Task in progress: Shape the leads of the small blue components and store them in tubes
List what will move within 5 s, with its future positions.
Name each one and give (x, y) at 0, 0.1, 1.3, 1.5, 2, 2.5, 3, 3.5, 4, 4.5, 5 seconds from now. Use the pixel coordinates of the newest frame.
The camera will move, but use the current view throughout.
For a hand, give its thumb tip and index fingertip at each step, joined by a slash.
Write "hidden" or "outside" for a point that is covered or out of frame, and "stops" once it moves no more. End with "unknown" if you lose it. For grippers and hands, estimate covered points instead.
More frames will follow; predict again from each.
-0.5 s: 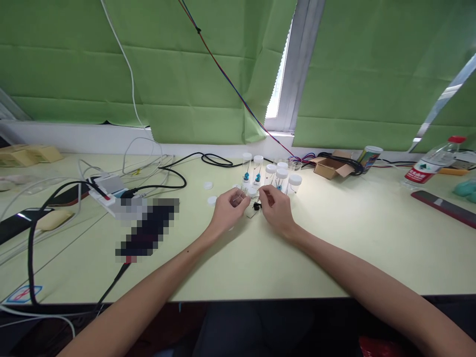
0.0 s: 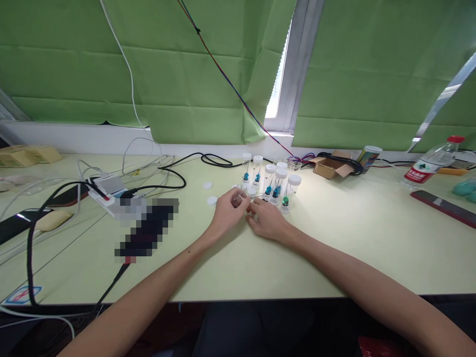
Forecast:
clear plastic tube: (238, 199) (239, 201) (234, 198) (235, 198) (240, 202) (246, 204) (247, 202) (250, 205) (253, 208) stops
small blue component with leads: hidden hidden hidden hidden hidden (242, 209) (240, 208) (245, 214) (249, 210) (252, 207) (252, 207)
white tube cap: (211, 200) (211, 200) (211, 200) (211, 200) (211, 200) (211, 200) (211, 200) (211, 200) (213, 195) (214, 190) (215, 186)
left hand: (249, 200)/(246, 202) (250, 201)/(247, 202) (247, 196)/(243, 198) (245, 197)/(241, 201) (246, 202)/(243, 205) (250, 208)/(248, 210) (252, 204)/(250, 199) (256, 218)/(260, 191) (220, 192)/(219, 194) (219, 193)/(218, 202) (220, 184)/(221, 181)
right hand: (250, 217)/(248, 216) (250, 215)/(249, 216) (255, 198)/(254, 202) (260, 195)/(260, 200) (260, 201)/(259, 205) (262, 197)/(263, 201) (255, 200)/(258, 192) (248, 205)/(252, 202) (249, 201)/(256, 197) (244, 209)/(250, 206) (243, 209)/(249, 209)

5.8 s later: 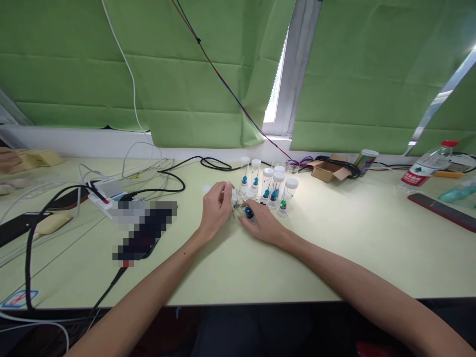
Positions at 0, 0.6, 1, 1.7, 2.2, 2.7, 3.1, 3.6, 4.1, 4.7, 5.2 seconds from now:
clear plastic tube: (249, 212) (249, 215) (248, 215) (247, 216) (249, 217) (250, 216) (250, 216) (250, 215) (249, 207) (246, 202) (227, 181)
small blue component with leads: (248, 212) (249, 215) (249, 217) (248, 218) (250, 217) (251, 217) (251, 217) (252, 218) (256, 214) (253, 209) (237, 186)
white tube cap: (222, 195) (226, 195) (226, 197) (227, 198) (228, 200) (229, 199) (230, 199) (230, 201) (238, 195) (237, 189) (215, 169)
left hand: (231, 184)/(234, 194) (239, 192)/(233, 201) (234, 195)/(231, 202) (232, 197)/(231, 203) (239, 196)/(233, 206) (241, 200)/(233, 206) (241, 200)/(234, 206) (241, 199)/(237, 207) (251, 206)/(245, 188) (249, 199)/(244, 181) (233, 176)/(219, 163)
right hand: (241, 218)/(241, 211) (241, 221)/(242, 216) (240, 222)/(243, 218) (241, 223)/(244, 220) (242, 222)/(245, 220) (243, 221)/(246, 219) (243, 222)/(246, 219) (244, 223)/(245, 218) (245, 218)/(252, 217) (244, 215)/(247, 212) (246, 211)/(249, 194)

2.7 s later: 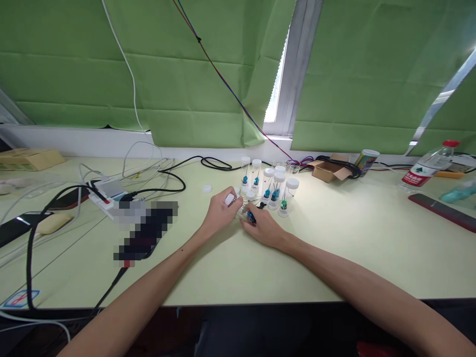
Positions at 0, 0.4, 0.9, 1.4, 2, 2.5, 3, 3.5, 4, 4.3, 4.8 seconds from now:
clear plastic tube: (251, 216) (250, 216) (251, 214) (250, 206) (246, 202) (225, 182) (225, 172) (225, 175) stops
small blue component with leads: (251, 217) (251, 217) (253, 218) (257, 214) (254, 209) (237, 186) hidden hidden hidden hidden (227, 184)
white tube cap: (229, 199) (230, 199) (231, 201) (239, 195) (238, 189) (215, 169) (224, 159) (225, 164) stops
left hand: (242, 199)/(234, 205) (242, 200)/(234, 206) (242, 199)/(238, 207) (251, 205)/(245, 188) (249, 199)/(245, 181) (233, 175)/(219, 163) (230, 167)/(224, 154) (231, 172)/(224, 161) (233, 177)/(221, 162) (229, 189)/(230, 189) (236, 193)/(234, 202)
right hand: (243, 221)/(246, 219) (243, 222)/(247, 219) (244, 222)/(245, 218) (245, 218)/(252, 216) (245, 215)/(248, 211) (246, 211)/(249, 193) (248, 215)/(245, 207) (247, 215)/(245, 212) (249, 212)/(244, 206) (282, 183)/(279, 178) (300, 165)/(298, 165)

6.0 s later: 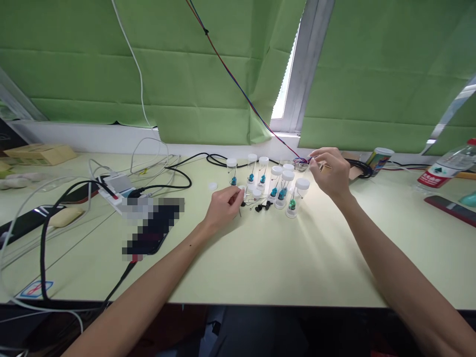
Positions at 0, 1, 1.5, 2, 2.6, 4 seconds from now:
clear plastic tube: (302, 169) (269, 203) (233, 194) (215, 199) (212, 184) (212, 184)
small blue component with leads: (234, 213) (234, 213) (234, 213) (234, 213) hidden (250, 213)
right hand: (313, 162)/(315, 168) (262, 172)/(265, 181) (219, 167)/(221, 174) (203, 179)/(207, 184) (243, 206)/(237, 208) (252, 216)/(249, 214)

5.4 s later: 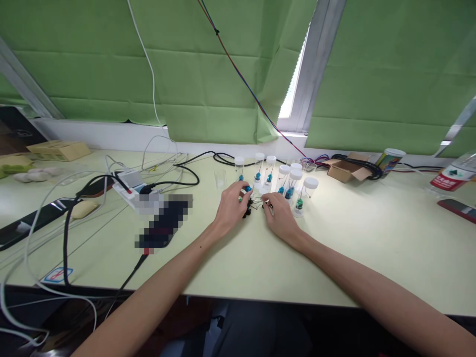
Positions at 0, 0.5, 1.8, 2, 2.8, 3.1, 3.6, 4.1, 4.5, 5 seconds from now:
left hand: (250, 191)/(251, 189) (246, 187)/(246, 184) (246, 184)/(244, 182) (247, 184)/(245, 182) (249, 187)/(247, 185) (250, 189)/(249, 187) (251, 190)/(250, 188) (252, 190)/(251, 188) (252, 190)/(251, 189) (255, 195)/(255, 194)
right hand: (266, 204)/(260, 202) (257, 212)/(250, 212) (257, 207)/(256, 207) (260, 207)/(257, 207) (259, 206)/(259, 210) (258, 205)/(257, 209) (260, 207)/(258, 203) (261, 207)/(259, 208) (262, 204)/(260, 207) (264, 198)/(262, 202)

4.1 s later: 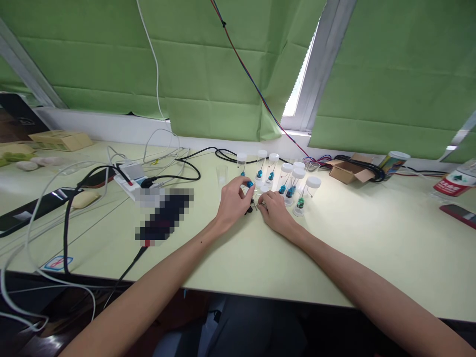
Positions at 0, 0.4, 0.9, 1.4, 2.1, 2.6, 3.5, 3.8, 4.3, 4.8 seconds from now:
small blue component with leads: (250, 184) (250, 185) (253, 189) (255, 193) (251, 188) (249, 186) (256, 194) (257, 194) (268, 203) (273, 210)
left hand: (253, 187)/(252, 186) (254, 187)/(253, 186) (256, 192)/(256, 191) (258, 196)/(258, 196) (253, 191)/(254, 189) (253, 189)/(253, 187) (260, 197)/(263, 193) (260, 198)/(265, 195) (271, 207)/(274, 202) (275, 216)/(281, 213)
right hand: (261, 205)/(259, 206) (263, 202)/(261, 204) (265, 196)/(263, 199) (270, 191)/(268, 195) (278, 186)/(275, 185) (278, 186)/(274, 186) (279, 190)/(275, 187) (278, 190)/(274, 188) (285, 187)/(278, 185) (281, 189)/(273, 187)

